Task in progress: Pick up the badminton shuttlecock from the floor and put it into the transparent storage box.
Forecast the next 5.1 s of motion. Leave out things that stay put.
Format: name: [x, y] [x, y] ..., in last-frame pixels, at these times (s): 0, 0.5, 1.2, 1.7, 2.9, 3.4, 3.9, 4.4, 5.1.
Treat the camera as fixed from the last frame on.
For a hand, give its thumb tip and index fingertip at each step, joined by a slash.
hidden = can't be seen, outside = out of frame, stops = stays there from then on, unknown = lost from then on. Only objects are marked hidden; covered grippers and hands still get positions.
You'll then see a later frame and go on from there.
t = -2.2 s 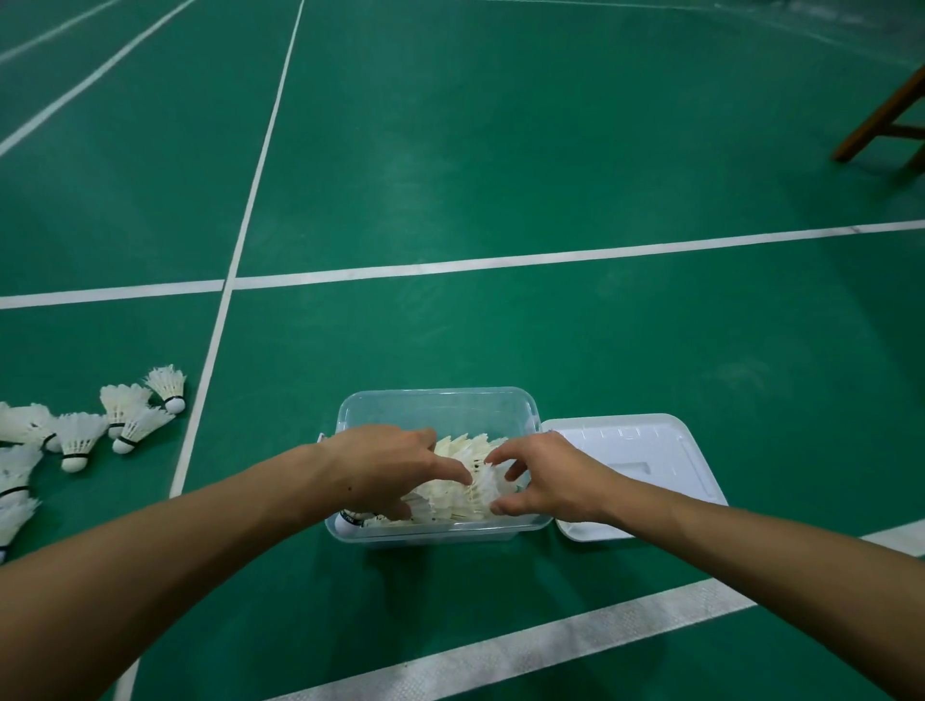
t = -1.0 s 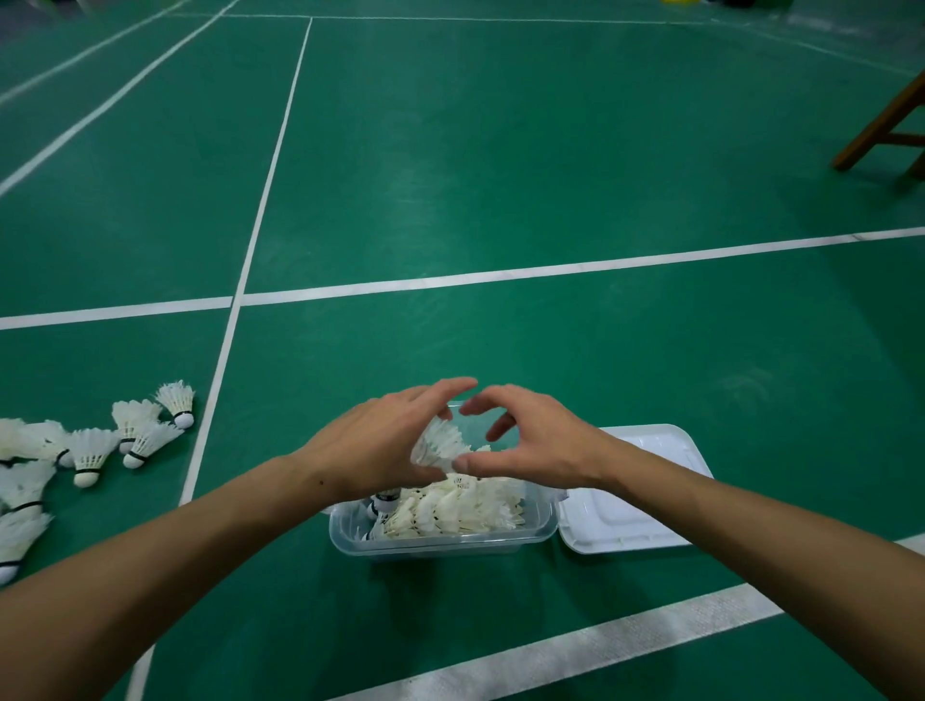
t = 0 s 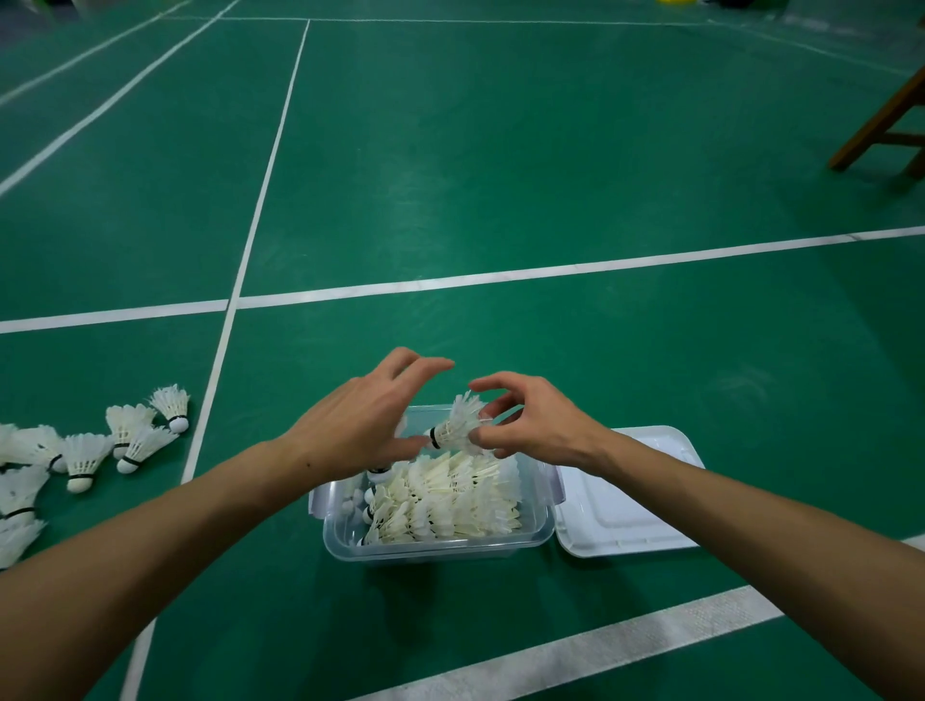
white feather shuttlecock: [458, 425] [435, 411] [455, 410] [467, 410] [419, 436] [415, 439] stops
white feather shuttlecock: [387, 451] [376, 481] [407, 454] [430, 434] [390, 442] stops
left hand: [432, 439]/[449, 360] [433, 469]/[439, 360] [478, 511]/[481, 361] [463, 466]/[429, 354] [399, 456]/[401, 416] [399, 463]/[396, 426] [395, 467]/[391, 431] [392, 470]/[382, 440] [390, 464]/[385, 439]
right hand: [474, 436]/[470, 386] [453, 417]/[451, 381] [428, 464]/[431, 408] [444, 436]/[456, 397] [415, 433]/[418, 413] [409, 454]/[412, 408] [423, 464]/[421, 416] [427, 461]/[431, 428] [426, 455]/[422, 455]

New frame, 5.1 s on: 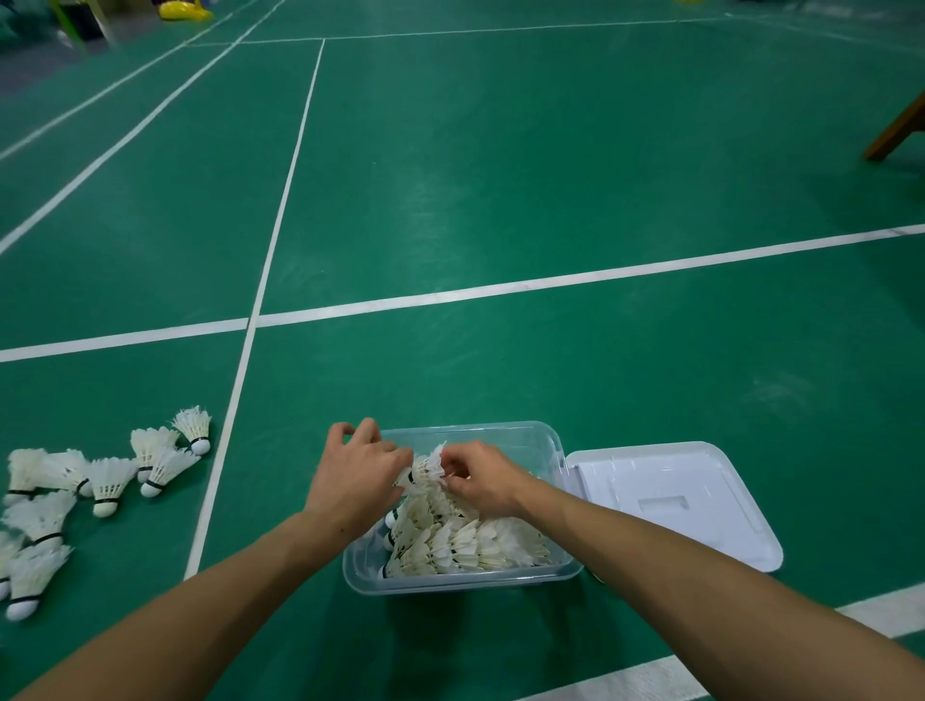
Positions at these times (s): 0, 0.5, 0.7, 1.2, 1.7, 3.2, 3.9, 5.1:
white feather shuttlecock: [429, 467] [421, 470] [419, 470] [423, 496] [427, 498] [434, 495] hidden hidden
white feather shuttlecock: [410, 473] [405, 476] [400, 478] [404, 506] [406, 505] [411, 506] hidden hidden
white feather shuttlecock: [194, 428] [194, 428] [194, 428] [194, 428] [194, 428] [194, 428] [194, 428] [199, 457]
white feather shuttlecock: [169, 470] [169, 470] [169, 470] [169, 470] [169, 470] [169, 470] [169, 470] [163, 487]
white feather shuttlecock: [152, 447] [152, 447] [152, 447] [152, 447] [152, 447] [152, 447] [152, 447] [165, 469]
left hand: [410, 488]/[404, 462] [416, 487]/[410, 450] [421, 488]/[412, 451] [426, 519]/[423, 474] [426, 519]/[427, 479] [419, 516]/[408, 460] [114, 522]/[84, 473] [192, 477]/[163, 462]
right hand: [447, 478]/[443, 478] [441, 477]/[428, 456] [435, 473]/[423, 451] [445, 497]/[427, 480] [452, 508]/[443, 488] [425, 518]/[435, 445] [148, 515]/[177, 440] [191, 488]/[187, 452]

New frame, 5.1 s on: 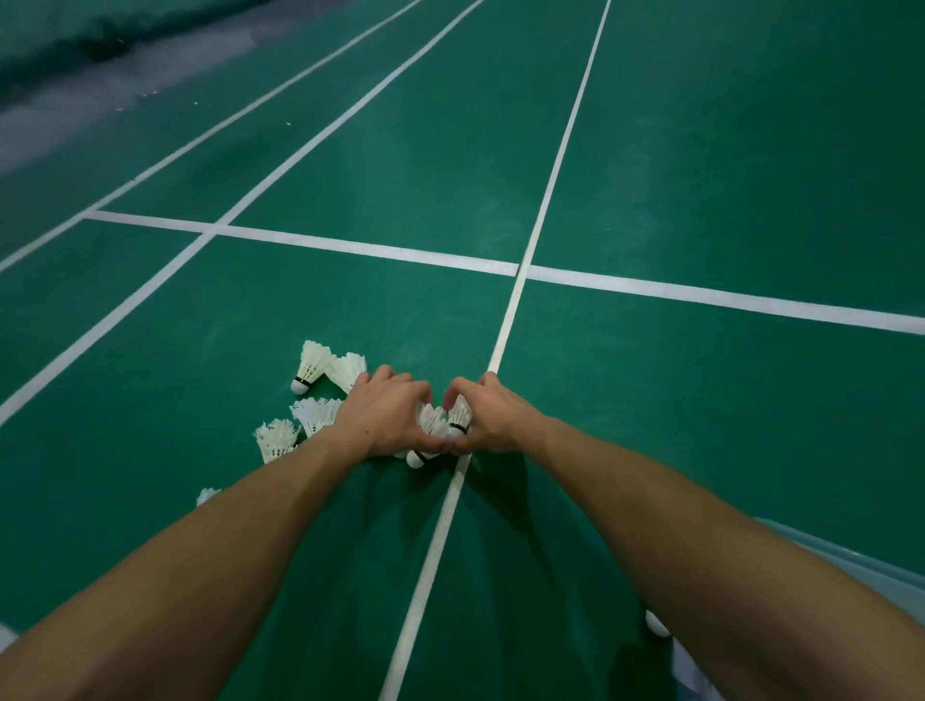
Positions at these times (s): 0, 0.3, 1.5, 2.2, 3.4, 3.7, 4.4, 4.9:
white feather shuttlecock: [460, 416] [473, 473] [820, 578] outside outside outside outside outside
white feather shuttlecock: [428, 442] [445, 515] [684, 584] outside outside outside outside outside
white feather shuttlecock: [428, 418] [446, 431] [615, 554] outside outside outside outside outside
left hand: [456, 443]/[425, 407] [474, 508]/[444, 481] [650, 613]/[640, 531] outside outside outside outside outside
right hand: [449, 451]/[450, 405] [463, 515]/[479, 446] [839, 618]/[821, 536] outside outside/[917, 666] outside outside outside

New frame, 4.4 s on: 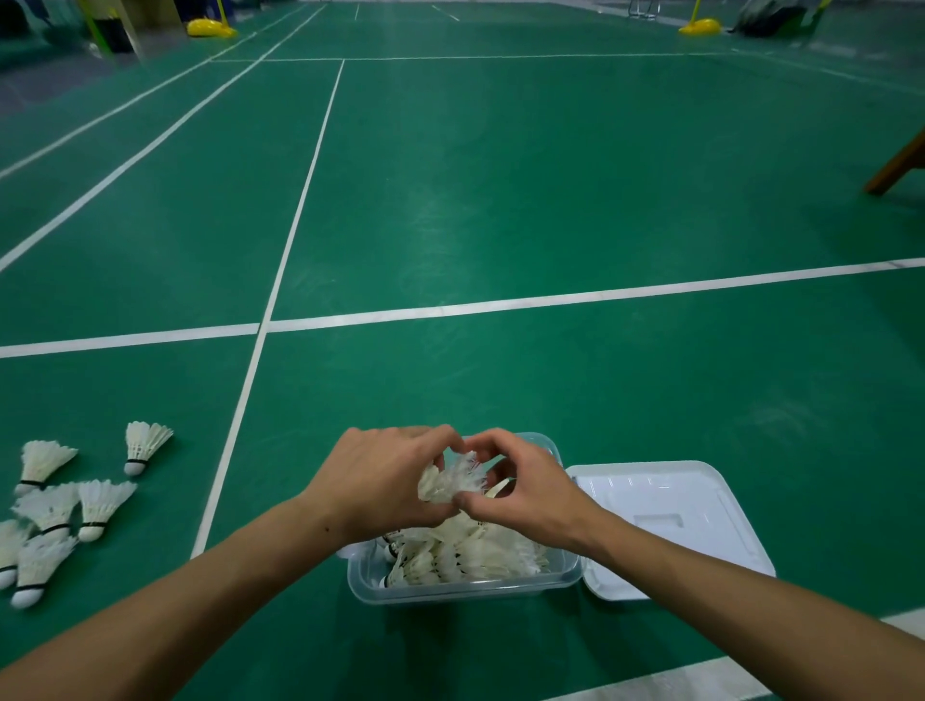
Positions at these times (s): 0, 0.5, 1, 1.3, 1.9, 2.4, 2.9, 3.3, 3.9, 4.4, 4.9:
white feather shuttlecock: [465, 474] [499, 496] [474, 489] [465, 503] [472, 508] hidden hidden hidden hidden hidden hidden
white feather shuttlecock: [438, 484] [452, 510] [437, 516] [436, 510] [441, 508] hidden hidden hidden hidden hidden hidden
white feather shuttlecock: [411, 515] [420, 514] [414, 511] [411, 510] [412, 508] [440, 490] [468, 472] [526, 473] [504, 491] [493, 496] [489, 501]
left hand: [469, 499]/[465, 441] [442, 540]/[468, 478] [436, 537]/[452, 484] [435, 529]/[450, 480] [443, 538]/[453, 444] [490, 564]/[483, 406] [470, 498]/[471, 402] [471, 535]/[480, 456] [466, 533]/[465, 480] [466, 517]/[470, 480] [473, 531]/[468, 479]
right hand: [457, 499]/[462, 450] [512, 519]/[507, 475] [481, 508]/[469, 462] [477, 522]/[474, 472] [463, 546]/[468, 470] [436, 518]/[435, 501] [485, 494]/[485, 439] [541, 493]/[537, 448] [510, 514]/[504, 460] [502, 510]/[498, 464] [500, 527]/[502, 476]

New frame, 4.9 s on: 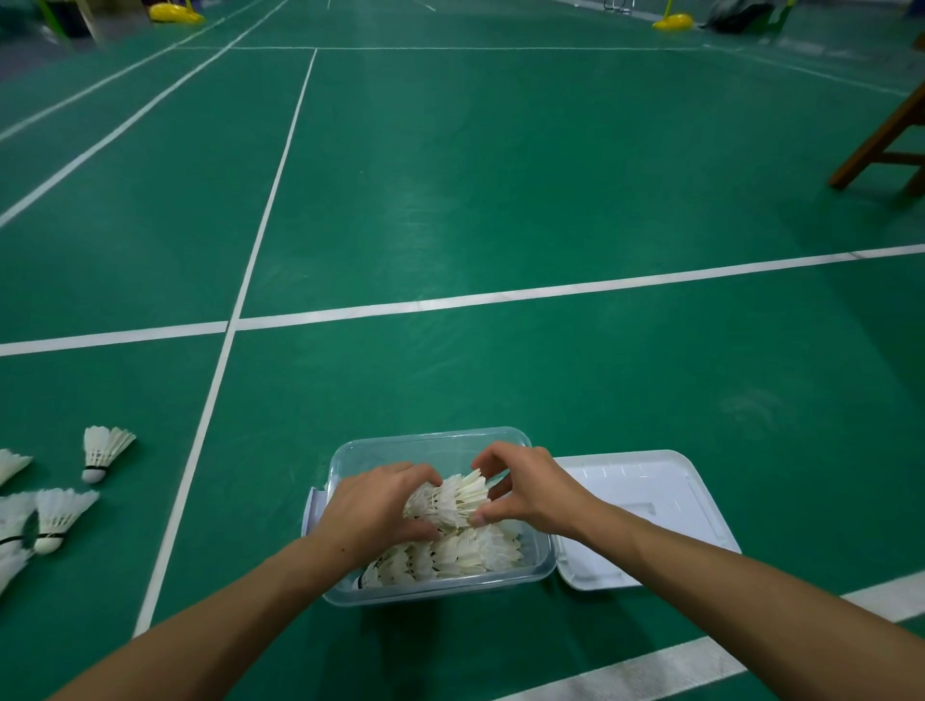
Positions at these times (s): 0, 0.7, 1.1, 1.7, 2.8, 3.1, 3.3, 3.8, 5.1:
white feather shuttlecock: [59, 516] [59, 516] [59, 516] [59, 516] [97, 519] [218, 450] [314, 411] [406, 414] [400, 434]
white feather shuttlecock: [9, 571] [9, 571] [9, 571] [9, 571] [45, 540] [168, 438] [270, 408] [342, 408] [368, 442]
white feather shuttlecock: hidden outside outside outside [65, 562] [123, 528] [224, 478] [291, 447] hidden
left hand: [447, 527]/[443, 475] [434, 497]/[405, 419] [191, 517]/[150, 438] outside [55, 564]/[38, 572] [174, 478]/[153, 476] [276, 446]/[253, 440] [342, 447]/[323, 441] [363, 454]/[374, 425]
right hand: [474, 522]/[477, 470] [451, 497]/[461, 424] [278, 520]/[296, 431] outside/[26, 535] [91, 538]/[76, 495] [225, 481]/[210, 454] [325, 440]/[308, 397] [417, 435]/[407, 389] [389, 467]/[380, 408]

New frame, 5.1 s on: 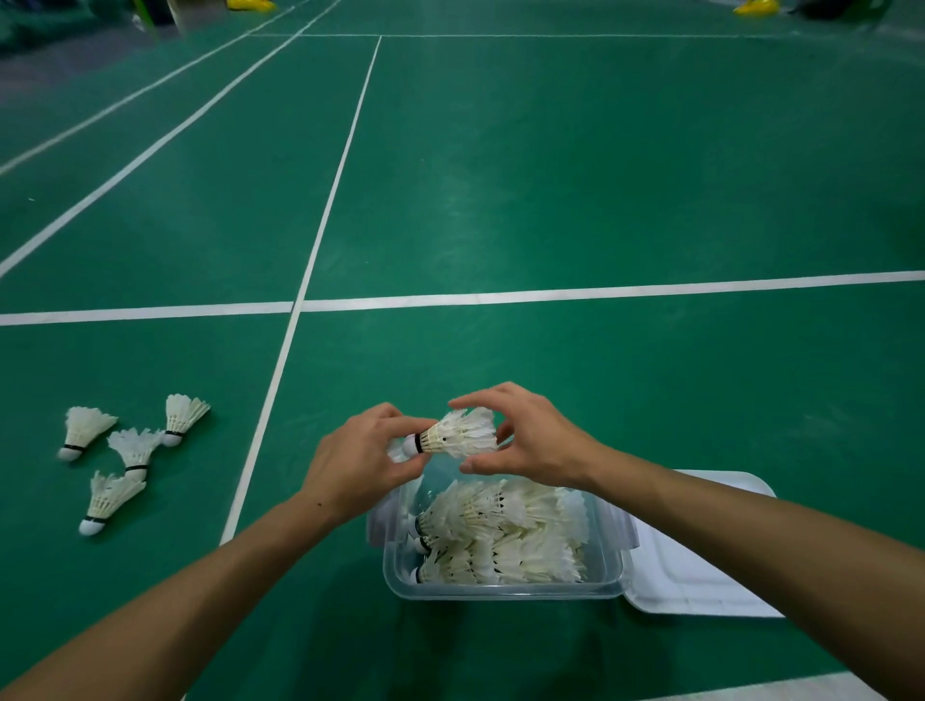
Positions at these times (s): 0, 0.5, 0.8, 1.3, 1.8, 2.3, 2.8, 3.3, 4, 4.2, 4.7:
white feather shuttlecock: [471, 432] [466, 454] [461, 463] [461, 463] [447, 471] [445, 477] [456, 474] hidden hidden hidden hidden
white feather shuttlecock: [438, 437] [440, 461] [437, 467] [444, 467] [437, 478] [433, 482] [440, 486] hidden hidden hidden hidden
white feather shuttlecock: hidden hidden hidden hidden hidden hidden [421, 444] [471, 434] [481, 451] stops
left hand: [431, 448]/[442, 419] [435, 477]/[430, 447] [445, 477]/[432, 448] [445, 470]/[438, 443] [442, 468]/[433, 448] [446, 474]/[436, 437] [442, 464]/[438, 391] [491, 463]/[486, 376] [485, 503]/[461, 437] [484, 507]/[455, 430] [486, 521]/[457, 428]
right hand: [459, 464]/[451, 403] [453, 473]/[463, 430] [452, 481]/[460, 443] [466, 475]/[463, 441] [452, 482]/[454, 463] [450, 485]/[447, 464] [461, 452]/[460, 431] [468, 450]/[477, 441] [488, 450]/[500, 454] [485, 451]/[496, 452] [476, 461]/[487, 473]

